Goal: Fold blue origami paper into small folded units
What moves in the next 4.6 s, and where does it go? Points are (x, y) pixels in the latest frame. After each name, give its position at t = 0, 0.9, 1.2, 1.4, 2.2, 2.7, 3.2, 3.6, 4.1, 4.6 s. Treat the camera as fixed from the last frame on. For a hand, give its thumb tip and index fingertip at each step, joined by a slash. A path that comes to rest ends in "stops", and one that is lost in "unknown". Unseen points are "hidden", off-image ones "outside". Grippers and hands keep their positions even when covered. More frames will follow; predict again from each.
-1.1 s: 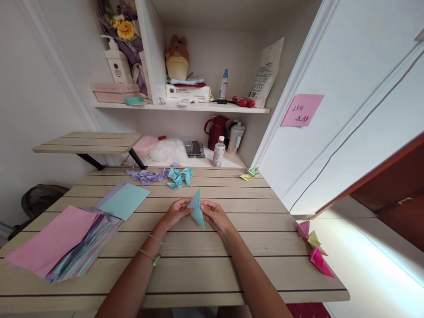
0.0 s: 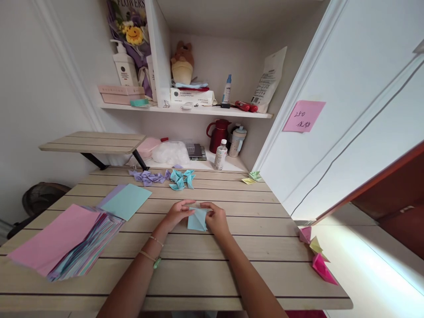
light blue origami paper: (197, 219) (200, 227) (201, 226) (200, 225) (201, 227) (200, 227) (200, 227) (206, 229) (199, 221) (199, 221)
left hand: (196, 212)/(196, 203) (200, 218)/(198, 220) (199, 219)/(194, 223) (199, 217)/(193, 222) (196, 235)/(200, 226) (197, 234)/(199, 227) (195, 219)/(193, 224) (203, 229)/(205, 220) (211, 247)/(207, 224) (211, 248)/(207, 223)
right hand: (206, 216)/(199, 207) (201, 214)/(200, 216) (203, 214)/(204, 218) (202, 214)/(204, 218) (206, 243)/(201, 226) (205, 235)/(204, 227) (205, 217)/(207, 222) stops

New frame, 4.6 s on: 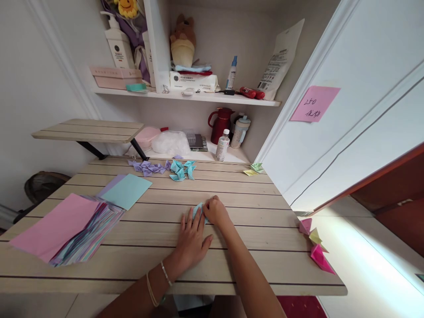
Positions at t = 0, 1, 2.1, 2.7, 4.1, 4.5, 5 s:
left hand: (211, 237)/(207, 214) (212, 238)/(207, 216) (211, 239)/(206, 215) (202, 233)/(203, 212) (203, 237)/(206, 216) stops
right hand: (206, 205)/(207, 209) (209, 203)/(210, 201) (211, 212)/(216, 209) (206, 223)/(201, 215) (207, 208)/(209, 211) (206, 207)/(209, 211) (208, 211)/(214, 208)

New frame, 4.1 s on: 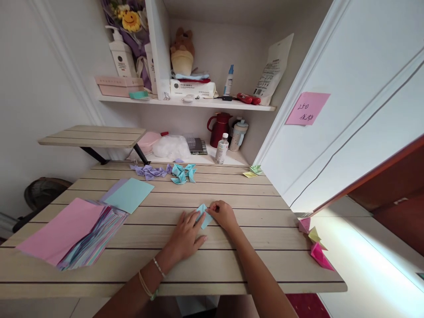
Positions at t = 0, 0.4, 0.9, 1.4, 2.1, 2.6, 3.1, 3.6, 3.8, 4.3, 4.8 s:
light blue origami paper: (204, 216) (204, 216) (204, 217) (205, 216) (202, 222) (197, 222) (201, 210) stops
left hand: (206, 238)/(208, 217) (206, 238)/(207, 216) (206, 238)/(208, 216) (211, 235)/(210, 213) (201, 216)/(208, 210) (200, 211)/(200, 209) (193, 210)/(198, 212) (197, 216)/(197, 216) (197, 211)/(193, 213) (216, 233)/(211, 211) (219, 239)/(211, 213)
right hand: (209, 210)/(211, 213) (208, 209)/(211, 213) (209, 213)/(215, 210) (215, 212)/(218, 210) (209, 213)/(209, 205) (208, 211)/(209, 200) (211, 215)/(206, 215) (208, 212)/(208, 212) (210, 207)/(211, 211) stops

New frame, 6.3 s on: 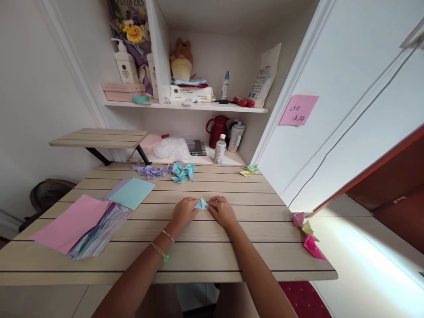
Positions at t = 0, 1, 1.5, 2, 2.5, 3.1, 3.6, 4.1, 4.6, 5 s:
left hand: (199, 211)/(200, 204) (197, 199)/(197, 198) (197, 200)/(197, 200) (197, 200)/(197, 202) (198, 202)/(201, 200) (199, 202)/(202, 200) (201, 202)/(204, 198) (202, 203)/(202, 203) (202, 206)/(200, 201) (199, 201)/(198, 201)
right hand: (207, 209)/(205, 203) (203, 205)/(200, 209) (202, 207)/(201, 213) (205, 208)/(200, 208) (205, 206)/(201, 204) (206, 206)/(203, 205) (205, 207)/(203, 206) (208, 209)/(203, 204) stops

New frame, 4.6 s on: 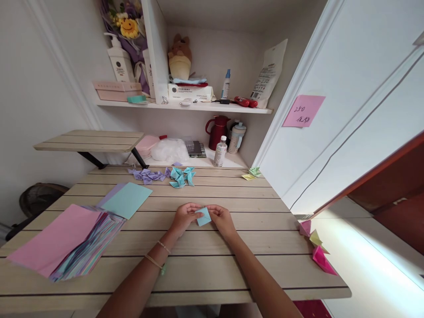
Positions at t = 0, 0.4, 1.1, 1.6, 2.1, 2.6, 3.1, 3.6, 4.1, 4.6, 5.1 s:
left hand: (203, 214)/(200, 208) (200, 209)/(199, 208) (202, 212)/(201, 216) (199, 212)/(199, 204) (198, 216)/(198, 210) (199, 216)/(198, 216) (201, 216)/(201, 211) (205, 221)/(202, 219) stops

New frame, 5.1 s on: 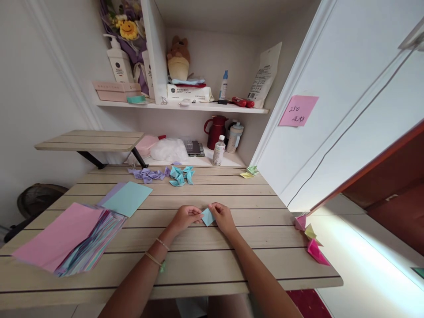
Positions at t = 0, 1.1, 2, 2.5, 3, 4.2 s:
light blue origami paper: (207, 216) (202, 204) (200, 215) (201, 213) (201, 212) (202, 205)
left hand: (204, 215)/(202, 215) (198, 207)/(196, 208) (202, 210)/(201, 211) (202, 211)/(203, 210) (203, 211)/(203, 209) (202, 209)/(201, 202)

